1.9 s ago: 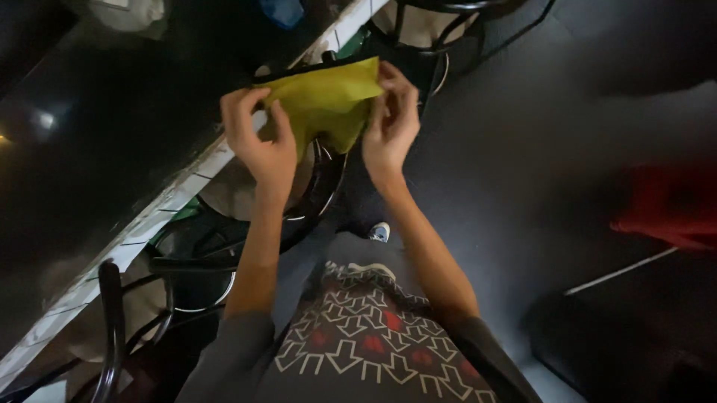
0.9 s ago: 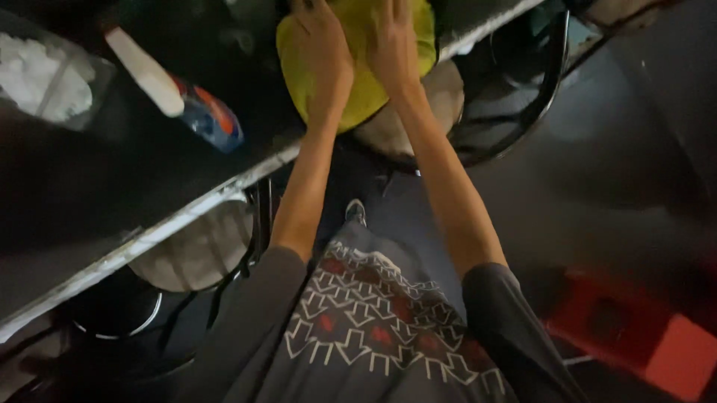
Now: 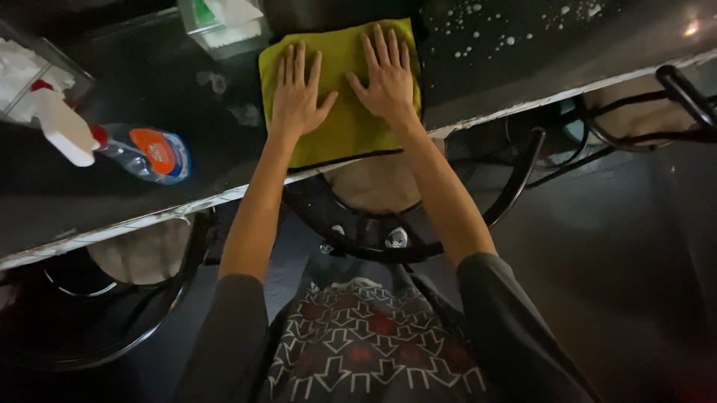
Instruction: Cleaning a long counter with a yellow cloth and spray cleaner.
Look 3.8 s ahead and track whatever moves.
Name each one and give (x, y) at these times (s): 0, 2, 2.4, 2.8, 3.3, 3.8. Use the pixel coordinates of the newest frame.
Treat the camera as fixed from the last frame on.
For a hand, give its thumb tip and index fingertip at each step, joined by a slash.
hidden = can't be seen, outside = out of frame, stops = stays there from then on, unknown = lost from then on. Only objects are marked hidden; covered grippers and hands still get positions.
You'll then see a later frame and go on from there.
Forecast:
yellow cloth with black trim: (341, 94) (339, 92) (339, 57) (348, 88) (357, 108) (361, 118)
left hand: (336, 96)/(318, 57) (338, 90)/(319, 46) (334, 38)/(306, 10) (344, 85)/(325, 45) (353, 105)/(339, 60) (358, 120)/(343, 74)
right hand: (347, 75)/(363, 35) (347, 82)/(365, 38) (343, 36)/outside (355, 71)/(367, 28) (369, 101)/(383, 56) (374, 109)/(388, 67)

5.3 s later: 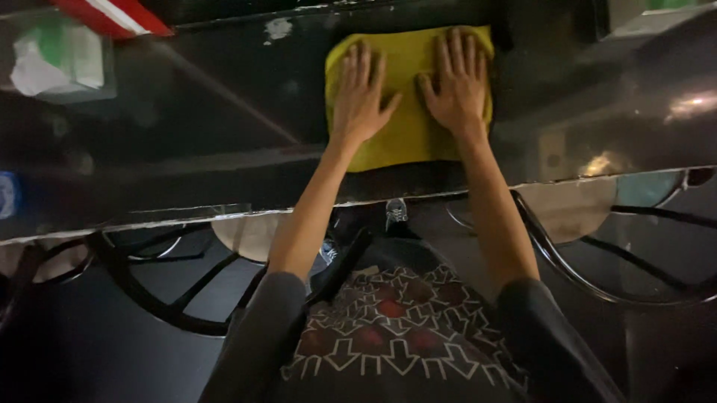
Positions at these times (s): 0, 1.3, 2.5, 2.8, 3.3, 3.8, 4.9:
yellow cloth with black trim: (409, 97) (414, 109) (315, 123) (392, 116) (424, 120) (286, 118) (426, 129)
left hand: (401, 94)/(384, 51) (404, 105)/(391, 62) (306, 118)/(283, 83) (388, 113)/(369, 70) (413, 114)/(410, 72) (273, 116)/(242, 79) (419, 123)/(411, 82)
right hand: (422, 76)/(440, 35) (422, 91)/(449, 51) (322, 111)/(331, 70) (404, 99)/(420, 61) (437, 102)/(467, 68) (292, 107)/(296, 65) (439, 116)/(458, 86)

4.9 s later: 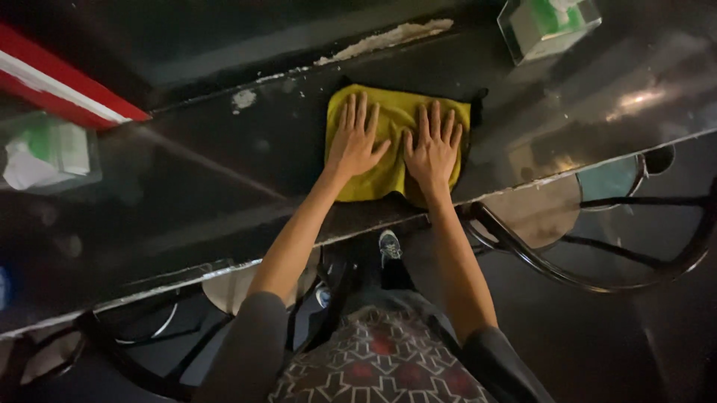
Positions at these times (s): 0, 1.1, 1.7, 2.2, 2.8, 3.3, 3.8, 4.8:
yellow cloth with black trim: (397, 146) (301, 162) (359, 168) (357, 180) (287, 190) (270, 190) (298, 186) (318, 197)
left hand: (390, 141)/(379, 105) (292, 163)/(252, 141) (348, 159)/(318, 129) (351, 188)/(323, 146) (272, 185)/(247, 156) (259, 193)/(228, 169) (294, 192)/(259, 163) (314, 193)/(289, 153)
right hand: (407, 133)/(422, 106) (310, 144)/(302, 113) (366, 155)/(371, 121) (358, 169)/(369, 128) (289, 180)/(296, 141) (271, 175)/(274, 138) (304, 167)/(304, 130) (320, 193)/(333, 157)

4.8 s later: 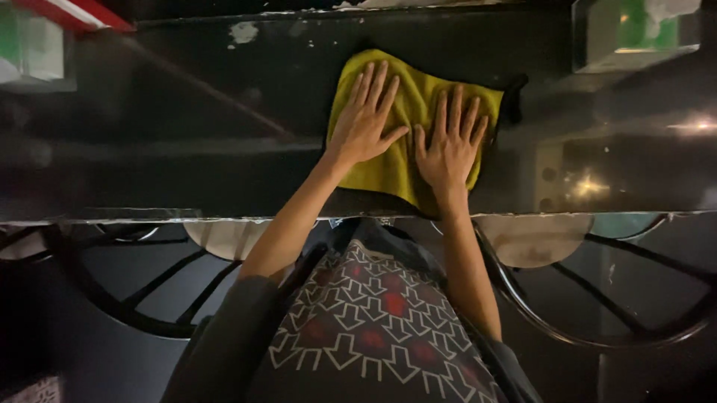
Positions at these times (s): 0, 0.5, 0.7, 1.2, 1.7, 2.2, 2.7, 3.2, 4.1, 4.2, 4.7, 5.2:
yellow cloth with black trim: (413, 133) (338, 110) (281, 102) (241, 99) (367, 106) (462, 157) (481, 141) (426, 122) (234, 128) (229, 124) (290, 151) (367, 163)
left hand: (410, 128)/(398, 77) (326, 107)/(303, 57) (268, 98)/(237, 54) (219, 80)/(179, 47) (346, 88)/(326, 48) (460, 152)/(442, 94) (477, 131)/(468, 76) (418, 114)/(412, 68) (217, 124)/(176, 91) (209, 116)/(168, 86) (278, 146)/(238, 109) (356, 153)/(336, 109)
right hand: (417, 129)/(444, 92) (348, 98)/(361, 56) (294, 92)/(297, 49) (254, 91)/(247, 54) (383, 105)/(391, 62) (479, 152)/(498, 115) (490, 134)/(523, 99) (436, 113)/(460, 73) (239, 116)/(231, 71) (232, 111)/(225, 66) (304, 145)/(295, 103) (381, 157)/(388, 117)

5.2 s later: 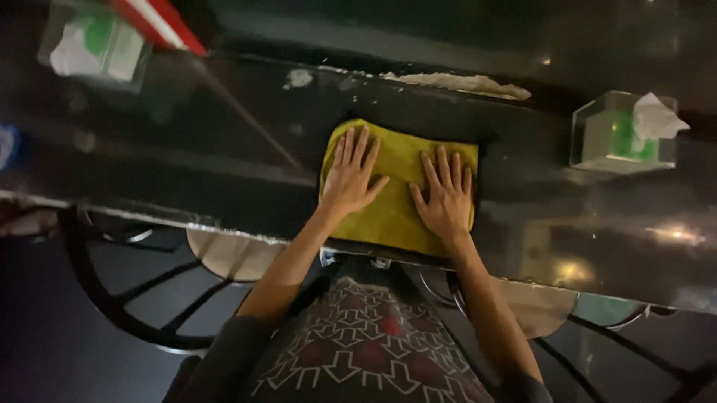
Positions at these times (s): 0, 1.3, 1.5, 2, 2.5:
yellow cloth with black trim: (399, 189) (392, 169) (355, 165) (267, 151) (346, 168)
left hand: (390, 180)/(379, 139) (380, 161)/(377, 121) (341, 157)/(333, 118) (256, 140)/(225, 108) (334, 161)/(314, 124)
right hand: (413, 186)/(424, 152) (404, 163)/(427, 131) (365, 155)/(386, 122) (281, 144)/(282, 107) (359, 164)/(366, 129)

